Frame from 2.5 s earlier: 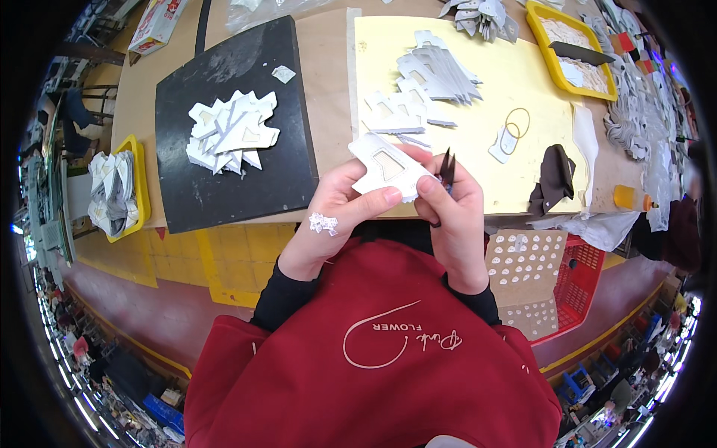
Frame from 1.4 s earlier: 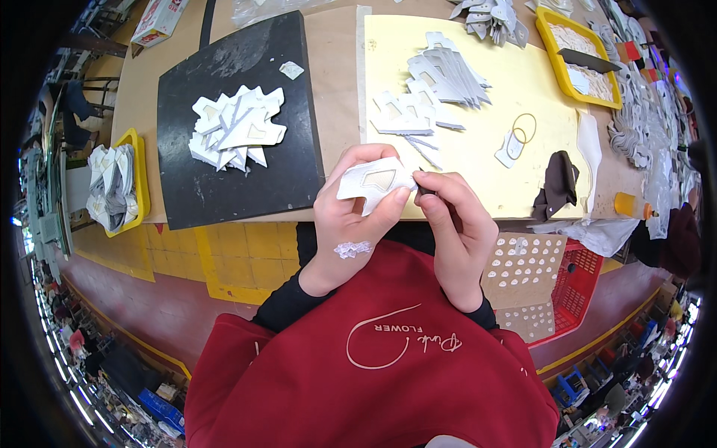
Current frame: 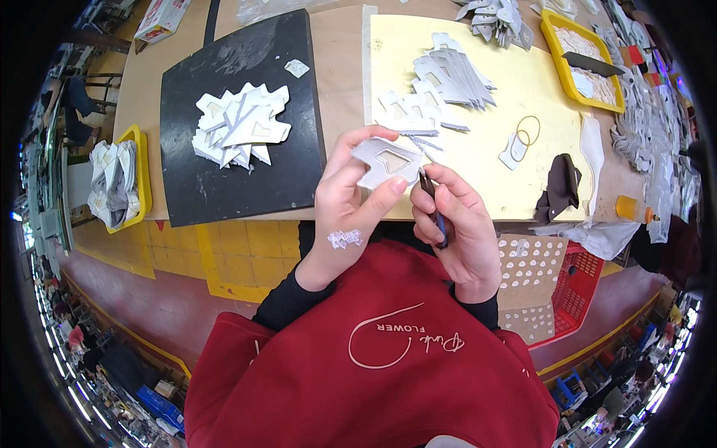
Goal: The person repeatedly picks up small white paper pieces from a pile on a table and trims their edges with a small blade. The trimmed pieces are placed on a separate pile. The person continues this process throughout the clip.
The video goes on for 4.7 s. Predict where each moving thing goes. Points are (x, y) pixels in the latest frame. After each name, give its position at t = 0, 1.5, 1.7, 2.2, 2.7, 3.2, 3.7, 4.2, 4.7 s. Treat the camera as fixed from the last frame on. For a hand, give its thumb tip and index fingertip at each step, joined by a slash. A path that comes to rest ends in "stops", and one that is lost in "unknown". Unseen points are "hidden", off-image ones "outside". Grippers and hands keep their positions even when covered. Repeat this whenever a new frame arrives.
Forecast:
black thread snips: (432, 202) (483, 200) (487, 202) (445, 191) (440, 204) (444, 207) (444, 205) (443, 200) (421, 210)
white cut-out piece: (390, 162) (266, 115) stops
white cut-out piece: (400, 113) (414, 171) (410, 175) (394, 175) (389, 177) (394, 179) (394, 174) (393, 175) (402, 149)
left hand: (398, 178)/(401, 159) (413, 187)/(405, 169) (416, 198)/(415, 175) (421, 201)/(426, 178) (415, 195)/(414, 182) (420, 193)/(419, 181) (417, 188)/(416, 174) (417, 187)/(416, 173) (401, 164)/(395, 152)
right hand: (440, 188)/(417, 168) (446, 189)/(452, 172) (450, 193)/(451, 188) (419, 193)/(411, 172) (424, 205)/(424, 172) (427, 203)/(426, 178) (428, 200)/(423, 173) (424, 197)/(423, 168) (406, 216)/(399, 197)

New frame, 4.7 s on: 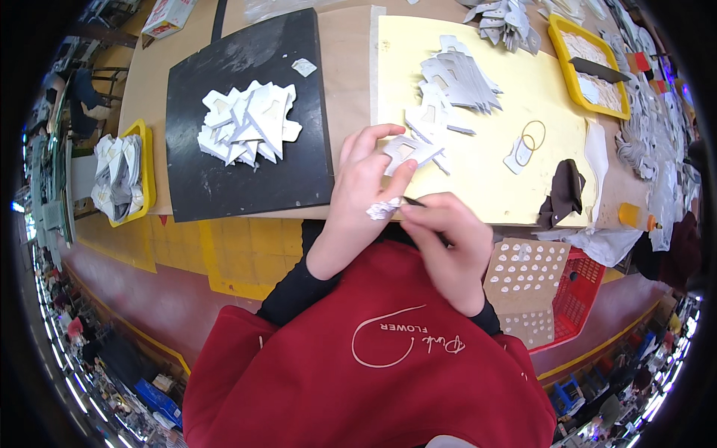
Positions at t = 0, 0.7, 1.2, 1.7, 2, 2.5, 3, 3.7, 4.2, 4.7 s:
black thread snips: (426, 213) (451, 166) (463, 186) (430, 197) (462, 194) (438, 199) (443, 199) (435, 194) (435, 193) (442, 220)
white cut-out piece: (408, 151) (252, 119) stops
white cut-out piece: hidden (429, 124) (409, 159) (391, 182) (367, 168) (384, 177) (386, 178) (386, 178) (387, 176) (370, 155)
left hand: (407, 166)/(401, 154) (354, 113)/(327, 85) (401, 168)/(392, 150) (415, 196)/(408, 178) (394, 179)/(390, 157) (411, 187)/(403, 177) (412, 186)/(402, 178) (411, 185)/(400, 179) (409, 184)/(398, 179) (394, 165)/(392, 154)
right hand: (411, 218)/(404, 199) (441, 164)/(452, 148) (434, 185)/(436, 174) (411, 192)/(404, 192) (442, 196)/(450, 160) (424, 195)/(424, 171) (424, 196)/(423, 172) (422, 198)/(421, 173) (424, 190)/(422, 166) (416, 216)/(405, 198)

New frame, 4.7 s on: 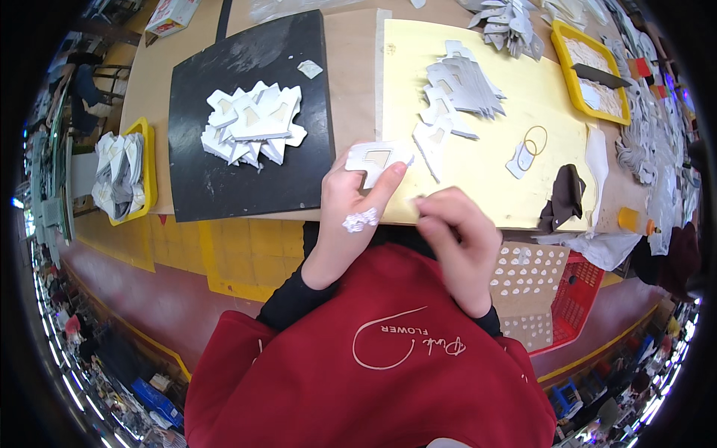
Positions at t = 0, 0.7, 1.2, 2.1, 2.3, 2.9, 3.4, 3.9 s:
black thread snips: (446, 224) (444, 161) (472, 189) (462, 193) (452, 206) (443, 212) (446, 212) (451, 205)
white cut-out piece: (378, 159) (249, 115) stops
white cut-out piece: (431, 138) (432, 138) (429, 144) (399, 182) (384, 169) (389, 176) (390, 175) (395, 159)
left hand: (399, 168)/(397, 158) (231, 120)/(193, 97) (427, 156)/(417, 127) (421, 211)/(420, 177) (413, 191)/(407, 165) (417, 194)/(415, 182) (415, 192)/(415, 180) (406, 177)/(410, 157)
right hand: (420, 219)/(411, 202) (432, 161)/(448, 140) (456, 188)/(466, 163) (427, 195)/(438, 172) (430, 208)/(440, 164) (430, 210)/(426, 185) (428, 212)/(424, 183) (452, 209)/(444, 180)

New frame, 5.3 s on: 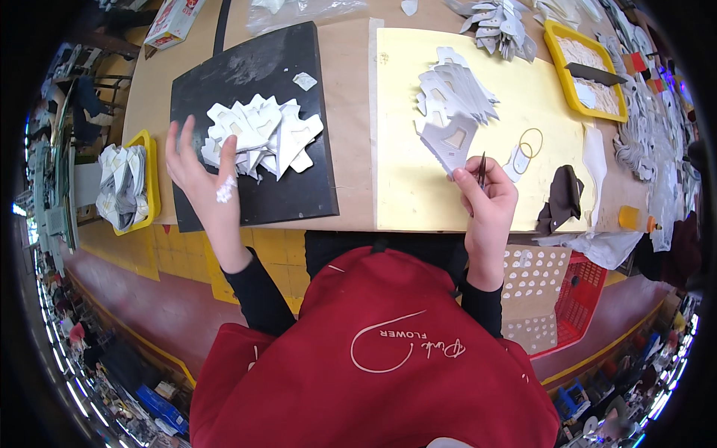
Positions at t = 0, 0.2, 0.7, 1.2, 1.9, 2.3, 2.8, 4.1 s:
black thread snips: (482, 177) (466, 190) (450, 191) (439, 201) (443, 211) (443, 207) (444, 207) (476, 202)
white cut-out piece: (451, 141) (418, 162) (412, 181) (399, 164) (404, 181) (401, 174) (406, 182) (442, 207)
left hand: (223, 136)/(196, 125) (395, 189)/(396, 157) (422, 206)/(430, 172) (409, 187)/(404, 172) (414, 197)/(393, 198) (414, 195)/(389, 197) (415, 197)/(396, 192) (430, 226)/(421, 213)
right hand: (456, 171)/(459, 169) (440, 192)/(444, 186) (436, 188)/(433, 179) (428, 207)/(433, 170) (431, 206)/(429, 181) (431, 204)/(428, 181) (432, 204)/(431, 182) (441, 201)/(447, 197)

